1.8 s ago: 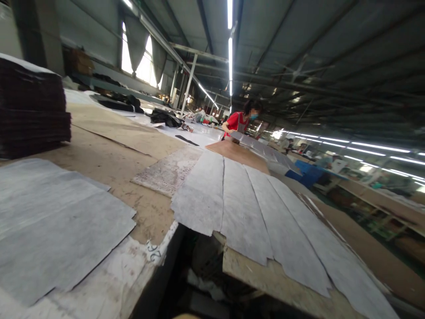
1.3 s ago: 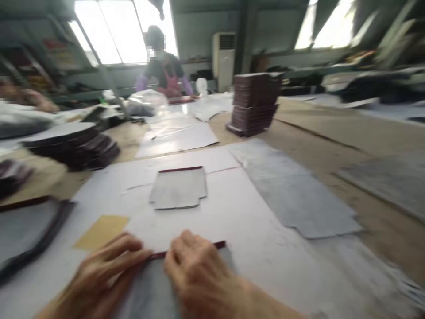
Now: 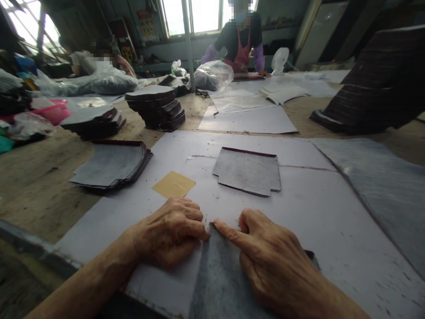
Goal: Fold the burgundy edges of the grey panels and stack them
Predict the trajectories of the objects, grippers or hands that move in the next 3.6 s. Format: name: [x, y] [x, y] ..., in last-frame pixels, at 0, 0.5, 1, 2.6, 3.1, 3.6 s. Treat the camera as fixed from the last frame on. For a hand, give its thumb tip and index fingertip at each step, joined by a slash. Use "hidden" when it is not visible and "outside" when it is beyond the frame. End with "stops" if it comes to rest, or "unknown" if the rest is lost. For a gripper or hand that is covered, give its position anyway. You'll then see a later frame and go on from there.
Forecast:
grey panel with burgundy edge: [229, 279] [228, 279] [229, 278] hidden hidden [265, 260]

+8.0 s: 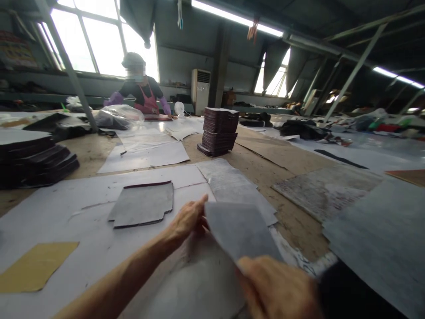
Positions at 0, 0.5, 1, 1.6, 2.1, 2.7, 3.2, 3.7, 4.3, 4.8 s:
grey panel with burgundy edge: [240, 237] [152, 307] [143, 307] [151, 314] [153, 312] outside outside outside outside outside
left hand: [207, 199]/[212, 213] [172, 252]/[178, 247] [169, 254]/[183, 251] [174, 268]/[184, 257] [149, 271]/[168, 255] [147, 268]/[164, 260] [142, 269]/[157, 262] [119, 279]/[139, 269] [92, 287]/[115, 272] [98, 292]/[117, 280]

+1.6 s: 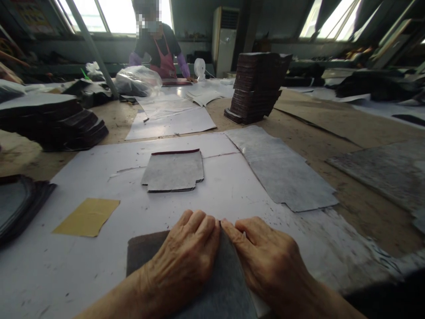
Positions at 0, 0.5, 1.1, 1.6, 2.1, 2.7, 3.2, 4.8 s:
grey panel with burgundy edge: [196, 279] [200, 280] [197, 284] [191, 285] [183, 288] [175, 284] [171, 287] [170, 279]
left hand: [214, 239]/[224, 230] [189, 239]/[208, 227] [188, 237]/[202, 230] [182, 236]/[196, 231] [161, 243]/[179, 235] [137, 245]/[156, 235] [142, 250]/[158, 242] [112, 299]/[137, 270]
right hand: [239, 234]/[223, 222] [238, 238]/[221, 228] [243, 230]/[221, 223] [210, 240]/[198, 236] [205, 244]/[190, 234] [186, 246]/[173, 235] [168, 252]/[162, 241] [170, 235]/[134, 230]

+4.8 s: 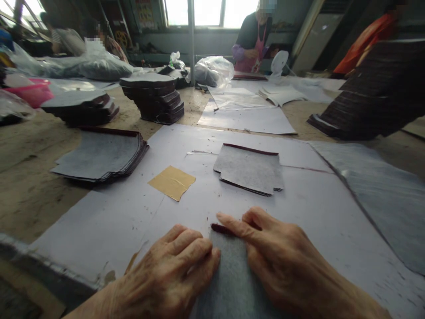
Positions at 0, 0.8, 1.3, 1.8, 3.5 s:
grey panel with burgundy edge: [239, 282] hidden hidden [303, 259] [332, 176]
left hand: [206, 275]/[222, 257] [235, 228]/[222, 233] [233, 229]/[224, 230] [226, 210]/[217, 219] unknown

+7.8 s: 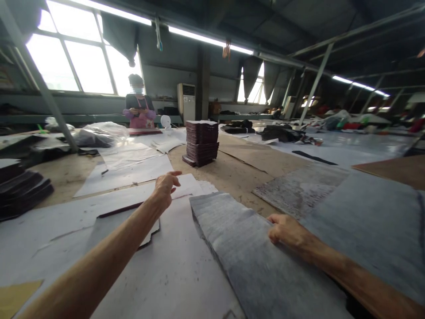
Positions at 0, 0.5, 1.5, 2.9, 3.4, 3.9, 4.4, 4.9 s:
fanned batch of grey panels: [262, 257] [260, 266] [249, 252] stops
grey panel with burgundy edge: hidden hidden [273, 294] hidden outside outside outside outside
left hand: [185, 177]/[184, 177] [228, 292]/[243, 279] [211, 280]/[221, 269] [158, 229]/[176, 269] [108, 318]/[117, 301] [133, 302]/[148, 294] [125, 307]/[151, 295] [129, 310]/[152, 297]
right hand: [257, 215]/[260, 218] [266, 227]/[266, 218] outside unknown

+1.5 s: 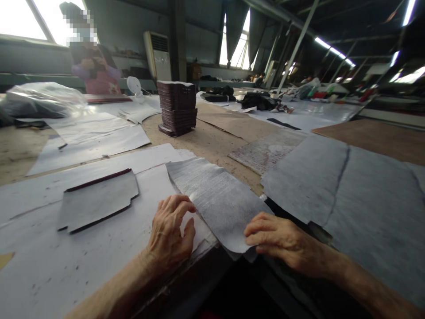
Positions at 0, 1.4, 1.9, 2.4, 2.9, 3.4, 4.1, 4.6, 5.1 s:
grey panel with burgundy edge: [236, 222] hidden [89, 317] [90, 312] [95, 304] [90, 303] [95, 303] [88, 309] [82, 311]
left hand: [188, 221]/[196, 212] [132, 188]/[157, 218] [97, 261]/[104, 250] [119, 247]/[134, 240] [111, 251]/[135, 239] [116, 252]/[137, 241] [97, 258]/[119, 246] [89, 269]/[113, 251] [88, 267]/[111, 255]

